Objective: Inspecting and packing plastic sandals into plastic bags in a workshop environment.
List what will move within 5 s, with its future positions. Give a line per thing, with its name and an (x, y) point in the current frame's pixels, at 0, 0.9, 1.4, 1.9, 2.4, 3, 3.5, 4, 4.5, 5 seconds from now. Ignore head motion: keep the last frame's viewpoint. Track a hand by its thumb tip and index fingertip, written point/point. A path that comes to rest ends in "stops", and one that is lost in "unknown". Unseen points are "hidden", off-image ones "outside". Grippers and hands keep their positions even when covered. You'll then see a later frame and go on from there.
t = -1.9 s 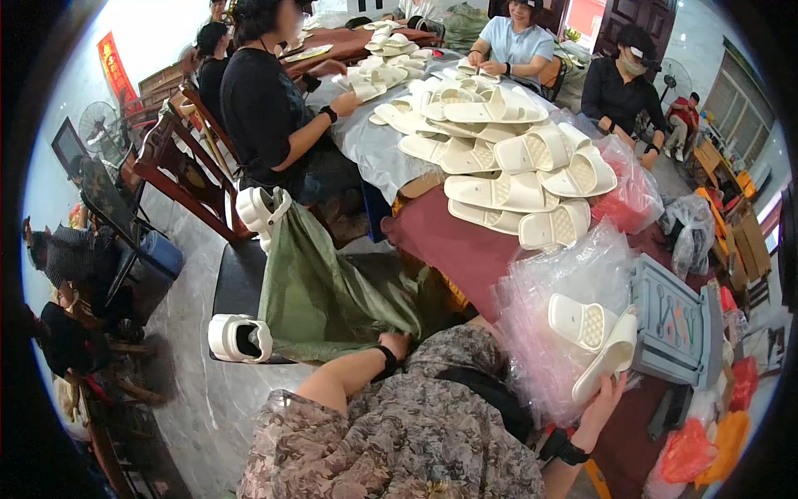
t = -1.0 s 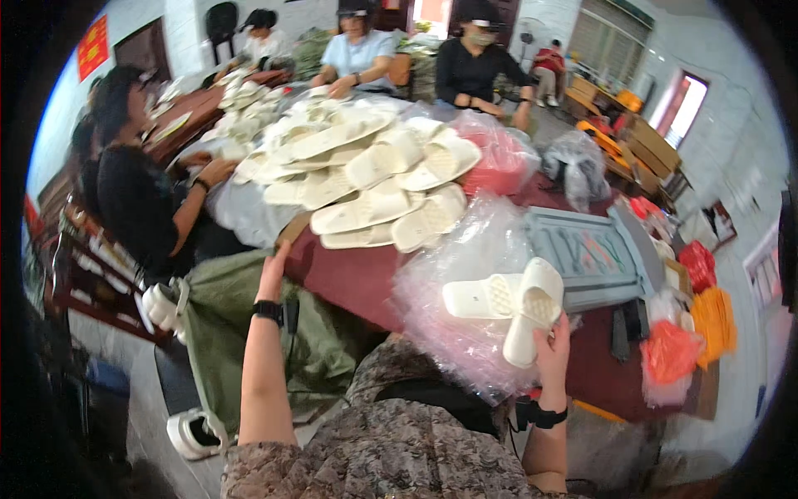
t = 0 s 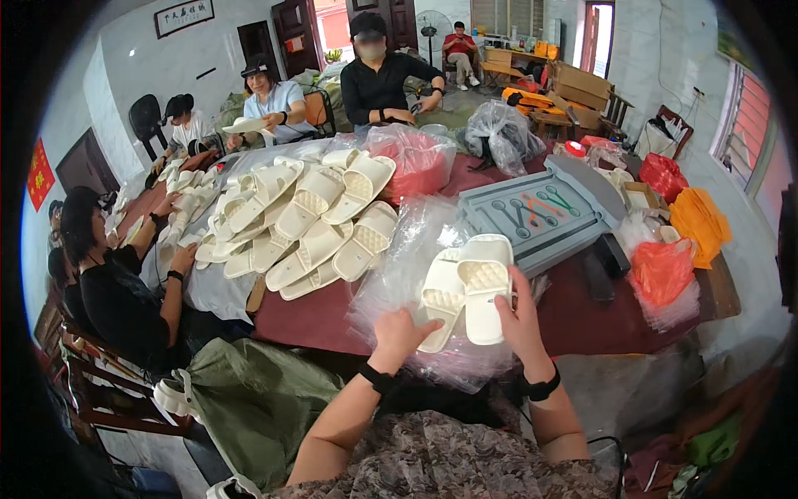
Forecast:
cream slide sandal: (486, 287) (481, 282) (475, 279) (477, 273) (524, 256) (532, 299) (509, 311) (510, 313) (497, 326) (488, 333)
cream slide sandal: (440, 299) (438, 303) (422, 282) (428, 287) (499, 278) (499, 323) (471, 358) (469, 344) (460, 367) (462, 382)
clear plastic bag: hidden hidden hidden hidden (425, 286) (418, 296) (416, 289) (425, 269) (431, 264) (435, 270)
left hand: (440, 328)/(406, 320) (443, 331)/(415, 321) (417, 298)/(404, 301) (426, 314)/(408, 313) (435, 321)/(442, 292) (444, 383)/(420, 334) (438, 381)/(409, 334) (427, 343)/(403, 308) (427, 340)/(433, 312) (427, 309)/(433, 298)
right hand: (498, 298)/(509, 269) (494, 297)/(504, 271) (489, 292)/(500, 264) (446, 279)/(462, 278) (525, 269)/(519, 279) (527, 310)/(516, 306) (503, 341)/(493, 335) (495, 333)/(502, 335) (497, 354)/(496, 346) (493, 370)/(487, 356)

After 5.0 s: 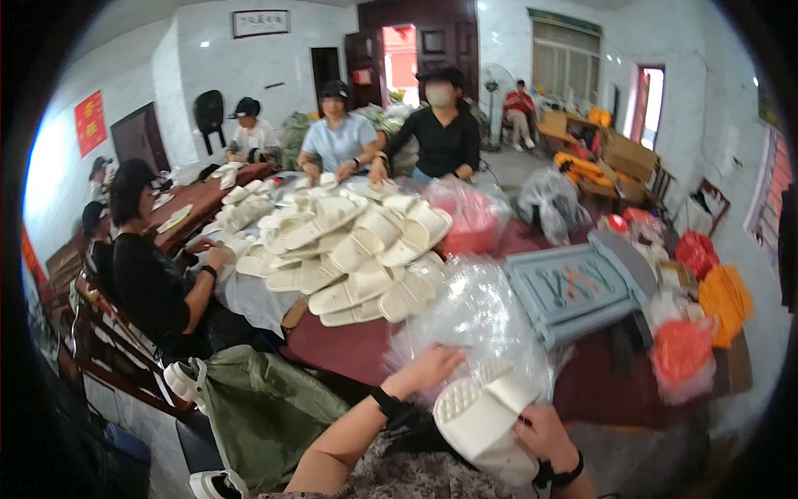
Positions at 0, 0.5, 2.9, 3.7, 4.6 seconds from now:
cream slide sandal: (511, 389) (504, 384) (502, 321) (494, 331) (494, 331)
cream slide sandal: (480, 430) (470, 417) (458, 332) (451, 332) (451, 332)
left hand: (458, 359)/(465, 350) (472, 362)/(467, 349) (468, 425)/(486, 388) (453, 413)/(468, 391) (456, 419)/(467, 393)
right hand: (510, 424)/(507, 411) (512, 418)/(516, 419) (472, 368)/(484, 338) (680, 336)/(687, 335) (695, 325)/(701, 318)

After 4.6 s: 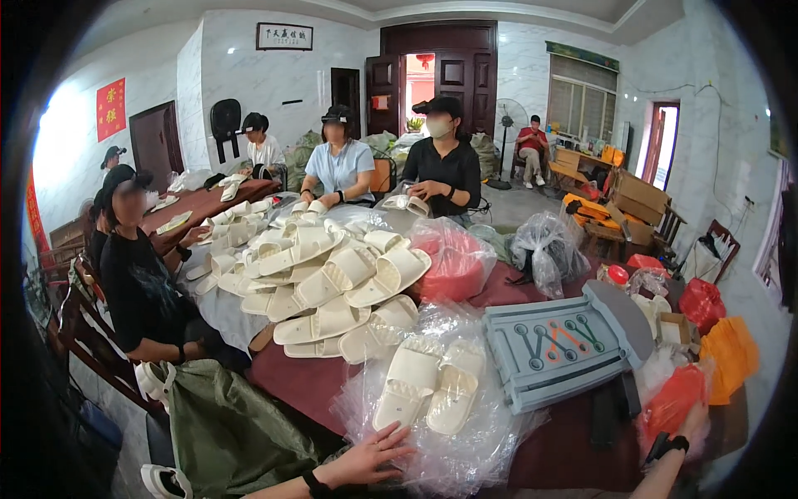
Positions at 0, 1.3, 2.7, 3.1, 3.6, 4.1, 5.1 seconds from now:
orange-red plastic bag: (675, 399) (263, 326) (220, 273) stops
left hand: (402, 472)/(417, 449) (418, 481)/(431, 457) (408, 472)/(423, 448) stops
right hand: (692, 389)/(700, 381) (249, 293)/(239, 287) outside/(293, 486) (269, 492)/(281, 472) (291, 489)/(301, 473) (352, 490)/(361, 480) (456, 470)/(466, 449)

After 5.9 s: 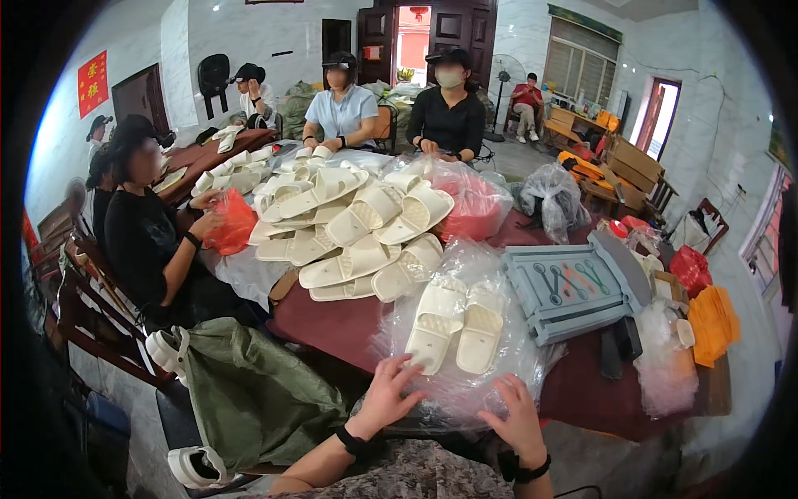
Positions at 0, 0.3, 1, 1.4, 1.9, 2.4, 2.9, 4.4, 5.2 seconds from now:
cream slide sandal: (481, 329) (481, 329) (475, 346) (461, 359) (460, 368) (425, 372) (257, 348) hidden hidden
cream slide sandal: (435, 324) (435, 324) (431, 342) (414, 354) (413, 358) (376, 333) (218, 322) hidden hidden
clear plastic bag: (458, 337) (454, 340) (451, 352) (436, 365) (430, 372) (402, 359) (240, 344) hidden hidden
left hand: (428, 399)/(424, 375) (414, 396)/(386, 361) (404, 380)/(420, 376) (440, 405)/(446, 387) (434, 408)/(430, 375) (378, 378)/(378, 349) (230, 347)/(228, 329) (326, 401)/(312, 373) (342, 350)/(325, 332)
right hand: (482, 414)/(495, 386) (476, 419)/(492, 388) (454, 427)/(470, 384) (445, 453)/(439, 409) (448, 438)/(445, 400) (489, 376)/(499, 351) (481, 384)/(490, 360) stops

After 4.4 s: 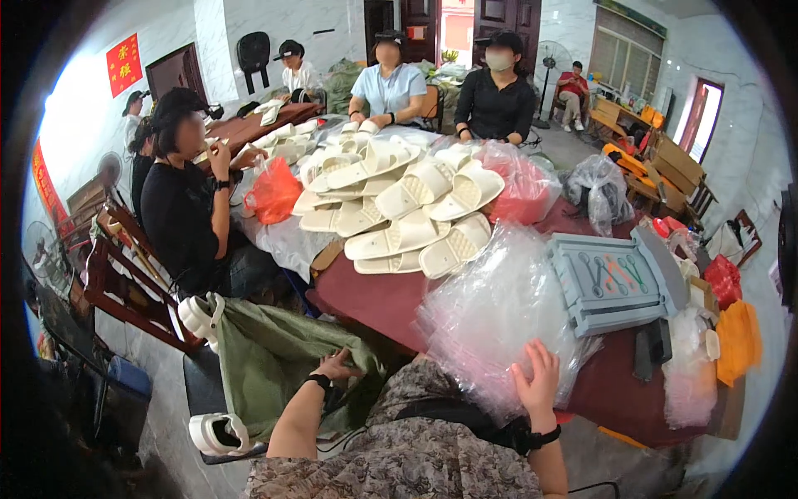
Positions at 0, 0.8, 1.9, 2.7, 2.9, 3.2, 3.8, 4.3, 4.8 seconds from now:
cream slide sandal: (415, 187) (415, 187) (477, 165) (531, 275) (526, 265) (503, 288) (488, 290) (494, 303) (501, 304)
cream slide sandal: hidden hidden (464, 200) (543, 308) (543, 307) (521, 321) (513, 318) (537, 310) (543, 291)
left hand: (359, 375)/(347, 346) (385, 324)/(368, 305) (436, 190)/(427, 175) (509, 298)/(510, 291) (506, 298)/(502, 291) (493, 307)/(485, 304) (470, 313)/(473, 311) (484, 340)/(479, 324) (484, 356)/(481, 332)
right hand: (516, 368)/(531, 348) (516, 369)/(529, 350) (514, 369)/(528, 350) (529, 358)/(577, 321) (521, 337)/(564, 301) (535, 322)/(546, 307) (530, 318)/(541, 309) (532, 313)/(543, 310) (519, 299)/(526, 306)

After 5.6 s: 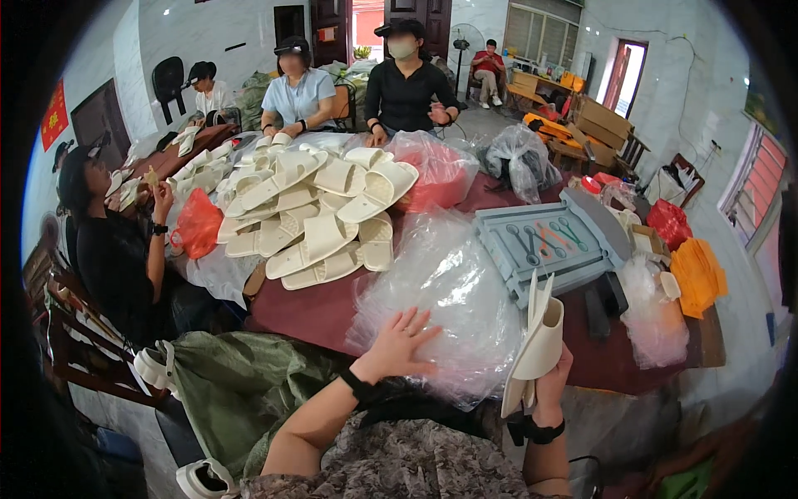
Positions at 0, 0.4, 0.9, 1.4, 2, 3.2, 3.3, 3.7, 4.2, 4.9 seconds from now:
cream slide sandal: (530, 352) (498, 358) (457, 322) (457, 314) (461, 320) (458, 322) (458, 322) (457, 322) (491, 321) (438, 400)
cream slide sandal: (541, 318) (528, 310) (498, 297) (498, 298) (497, 294) (496, 296) (496, 296) (497, 296) (519, 297) (462, 343)
clear plastic bag: (436, 299) (416, 302) (407, 284) (393, 292) (394, 288) (401, 288) (401, 287) (402, 286) (407, 295) (423, 280)
left hand: (433, 370)/(439, 329) (445, 363)/(426, 325) (444, 353)/(428, 315) (447, 357)/(431, 312) (445, 352)/(430, 310) (443, 357)/(428, 316) (444, 357)/(429, 316) (444, 358)/(428, 313) (438, 361)/(436, 319) (436, 327)/(437, 303)
right hand: (541, 342)/(538, 331) (511, 347)/(518, 327) (474, 315)/(485, 317) (477, 315)/(487, 313) (477, 317)/(487, 321) (474, 317)/(485, 322) (474, 317)/(486, 321) (469, 316)/(482, 313) (506, 314)/(508, 316) (467, 391)/(463, 370)

